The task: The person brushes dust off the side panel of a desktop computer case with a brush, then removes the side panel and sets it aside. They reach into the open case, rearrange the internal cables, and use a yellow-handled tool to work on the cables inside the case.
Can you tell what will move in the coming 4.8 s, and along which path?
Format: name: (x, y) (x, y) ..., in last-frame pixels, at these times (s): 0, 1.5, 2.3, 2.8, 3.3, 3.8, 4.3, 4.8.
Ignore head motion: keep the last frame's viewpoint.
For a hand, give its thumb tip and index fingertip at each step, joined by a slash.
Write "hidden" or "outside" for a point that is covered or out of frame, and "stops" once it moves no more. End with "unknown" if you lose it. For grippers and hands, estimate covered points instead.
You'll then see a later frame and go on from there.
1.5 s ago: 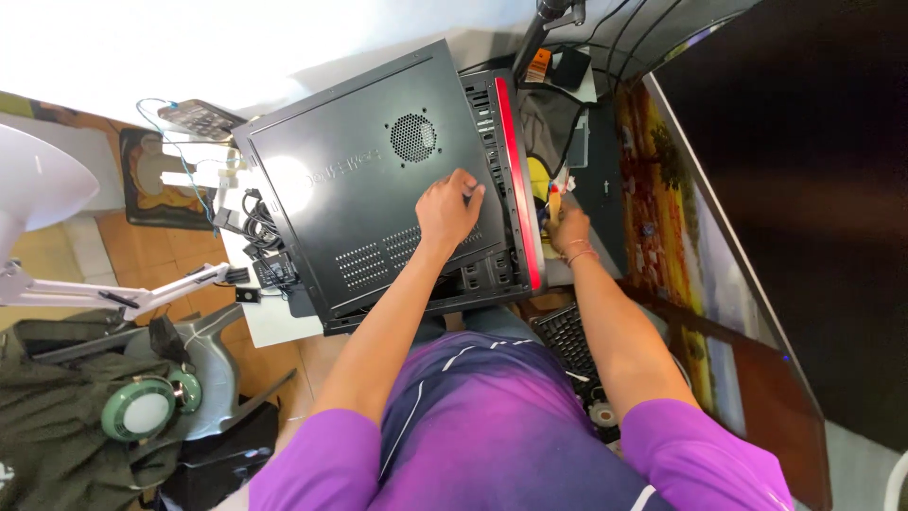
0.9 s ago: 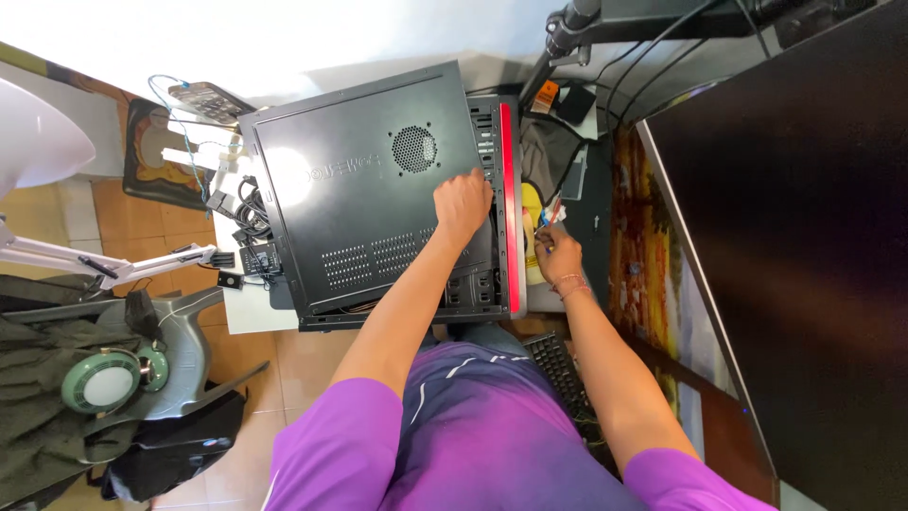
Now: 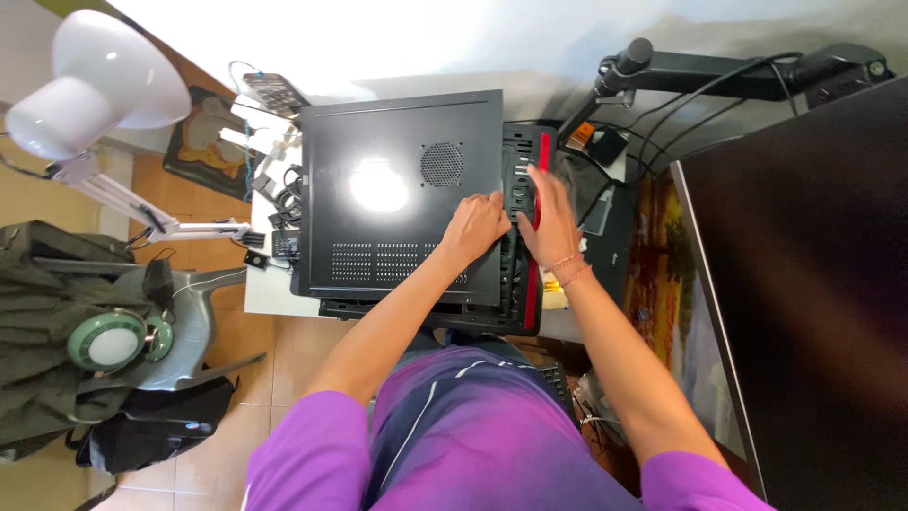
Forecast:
black computer case side panel: (403, 196) (292, 192) (381, 85) (410, 71) (424, 45) (444, 58) (440, 62) (436, 65)
left hand: (500, 209)/(491, 208) (277, 309)/(283, 247) (307, 71)/(341, 45) (358, 46)/(380, 32) (304, 50)/(267, 12) (322, 55)/(310, 37) (308, 43)/(321, 62) (306, 54)/(319, 70)
right hand: (522, 213)/(531, 170) (393, 146)/(385, 150) (452, 78)/(470, 63) (474, 71)/(495, 50) (526, 52)/(539, 17) (544, 81)/(566, 73) (553, 73)/(563, 81) (554, 78)/(560, 90)

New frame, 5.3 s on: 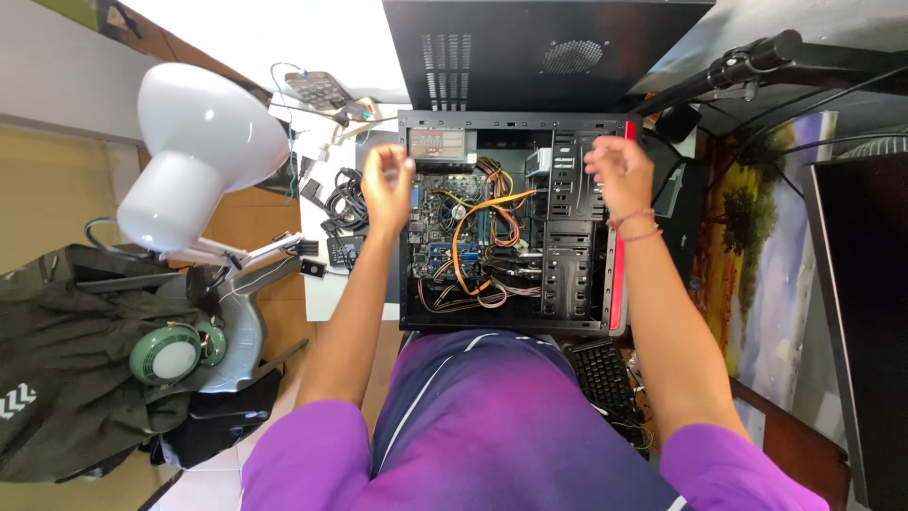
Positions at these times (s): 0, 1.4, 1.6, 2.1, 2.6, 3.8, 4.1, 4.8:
orange SATA cable: (455, 236) (455, 236) (455, 236) (455, 236) (455, 236) (455, 236) (455, 236) (482, 241)
left hand: (407, 159)/(397, 155) (415, 212)/(404, 199) (416, 211)/(404, 199) (418, 210)/(405, 202) (418, 209)/(405, 202) (463, 250)/(463, 236) (458, 247)/(458, 234) (543, 207)/(543, 191)
right hand: (601, 152)/(603, 142) (605, 226)/(627, 162) (605, 226)/(628, 161) (607, 223)/(628, 159) (605, 224)/(629, 159) (543, 272)/(547, 254) (545, 266)/(547, 251) (565, 227)/(571, 176)

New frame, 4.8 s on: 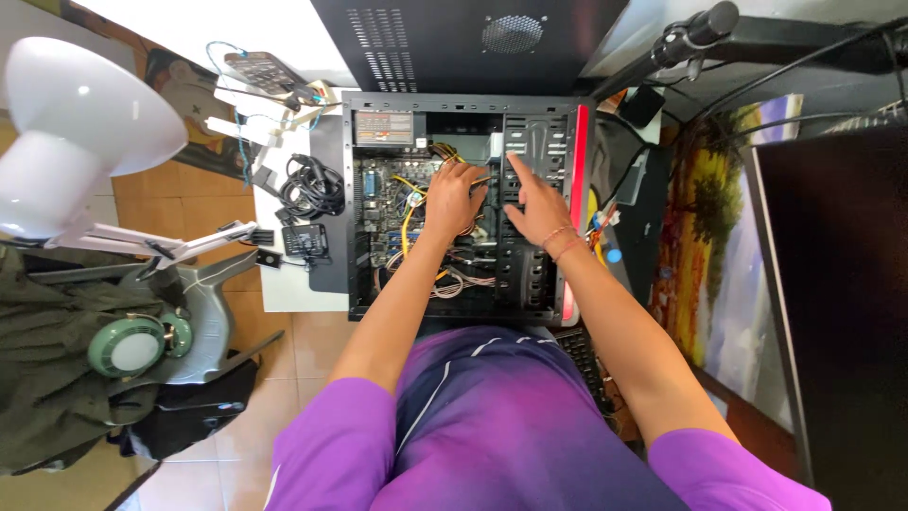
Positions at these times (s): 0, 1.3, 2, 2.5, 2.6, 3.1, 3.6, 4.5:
orange SATA cable: (406, 224) (412, 218) (404, 195) (371, 219) (373, 219) (373, 219) (365, 210) (367, 212)
left hand: (484, 189)/(483, 172) (496, 180)/(494, 175) (417, 200)/(402, 172) (423, 288)/(416, 272) (412, 284)/(407, 280) (423, 280)/(430, 258) (426, 282)/(418, 268) (423, 264)/(418, 259)
right hand: (508, 209)/(511, 155) (509, 209)/(514, 149) (504, 215)/(508, 157) (479, 228)/(476, 193) (464, 246)/(461, 229) (456, 278)/(453, 273) (450, 272)/(444, 265) (453, 250)/(445, 252)

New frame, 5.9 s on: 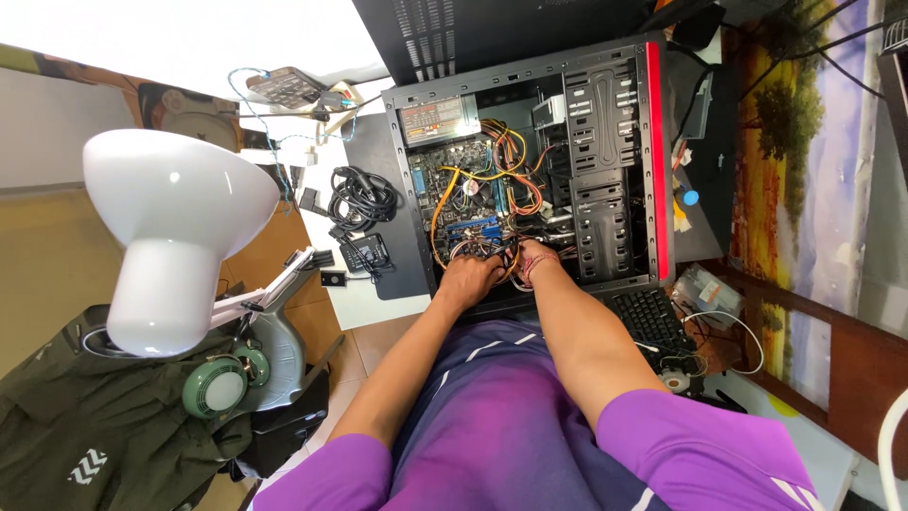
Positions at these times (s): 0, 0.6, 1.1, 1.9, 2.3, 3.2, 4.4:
orange SATA cable: (434, 224) (430, 222) (432, 237) (437, 321) (469, 301) (447, 274) (488, 264)
left hand: (503, 270)/(495, 268) (506, 278)/(494, 263) (504, 276)/(497, 272) (438, 270)/(435, 257) (441, 276)/(436, 259) (470, 280)/(483, 275) (326, 284)/(364, 295)
right hand: (520, 241)/(513, 241) (514, 236)/(511, 241) (518, 246)/(510, 251) (492, 290)/(506, 287) (482, 252)/(495, 250) (505, 273)/(496, 270) (597, 190)/(614, 212)

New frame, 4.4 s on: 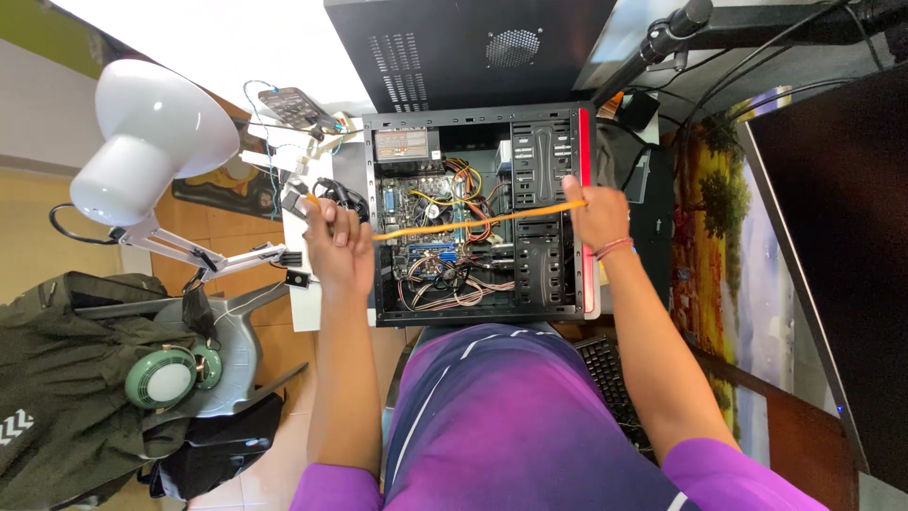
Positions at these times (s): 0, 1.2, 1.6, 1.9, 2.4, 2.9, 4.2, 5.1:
orange SATA cable: (454, 226) (634, 242) (701, 229) (678, 243) (679, 245) (677, 256) (672, 235) (665, 254)
wide wooden paintbrush with red tip: hidden (645, 254) (645, 254) (645, 254) (653, 247) (654, 230) (650, 201) (624, 194)
thin red-handled tool with pale tip: hidden (707, 216) (700, 197) (680, 198) (689, 195) (704, 171) (694, 202) (694, 179)
left hand: (300, 202)/(333, 221) (541, 159)/(565, 170) (605, 172)/(629, 179) (589, 197)/(609, 200) (591, 207)/(611, 211) (635, 205)/(640, 217) (669, 235)/(672, 244) (650, 229)/(656, 240)
right hand: (563, 182)/(579, 211) (688, 214)/(698, 193) (698, 215)/(695, 209) (665, 219)/(659, 210) (679, 215)/(676, 206) (701, 189)/(697, 185) (677, 212)/(688, 211) (667, 197)/(676, 196)

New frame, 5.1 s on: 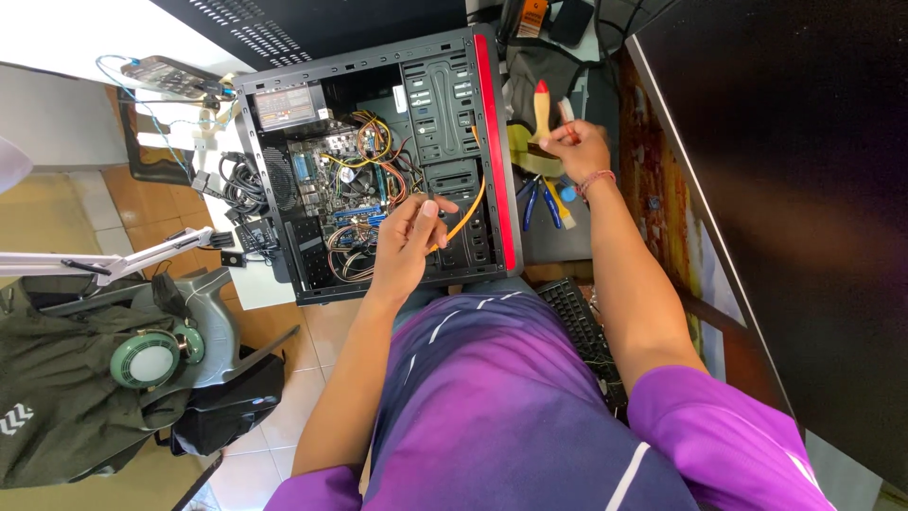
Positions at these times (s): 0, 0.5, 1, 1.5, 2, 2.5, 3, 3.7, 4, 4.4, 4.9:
orange SATA cable: (457, 227) (480, 217) (511, 202) (508, 206) (492, 217) (458, 226) (435, 229) (355, 244) (301, 257) (214, 247) (215, 207)
wide wooden paintbrush with red tip: (542, 132) (535, 113) stops
small yellow-handled brush: (559, 206) (559, 206) (559, 206) (575, 198) (582, 178) (578, 161) (581, 173) (401, 106) (357, 103) (309, 100) (309, 100)
thin red-handled tool with pale tip: (569, 118) (575, 158) (593, 194) (598, 194) (592, 174) (582, 149) (586, 168) (428, 131) (393, 105) (375, 118) (328, 142)
left hand: (431, 203)/(451, 211) (458, 194)/(476, 202) (497, 182)/(513, 192) (490, 182)/(505, 192) (473, 190)/(489, 198) (426, 205)/(447, 211) (398, 211)/(421, 216) (311, 208)/(341, 213) (235, 217)/(272, 222) (153, 198)/(190, 194) (195, 185)/(214, 172)
right hand: (542, 142)/(554, 139) (570, 173)/(573, 173) (576, 211)/(589, 203) (588, 215)/(599, 209) (569, 195)/(596, 181) (558, 158)/(575, 158) (562, 182)/(588, 186) (422, 137)/(437, 126) (388, 125)/(397, 113) (377, 137)/(379, 127) (337, 164)/(334, 149)

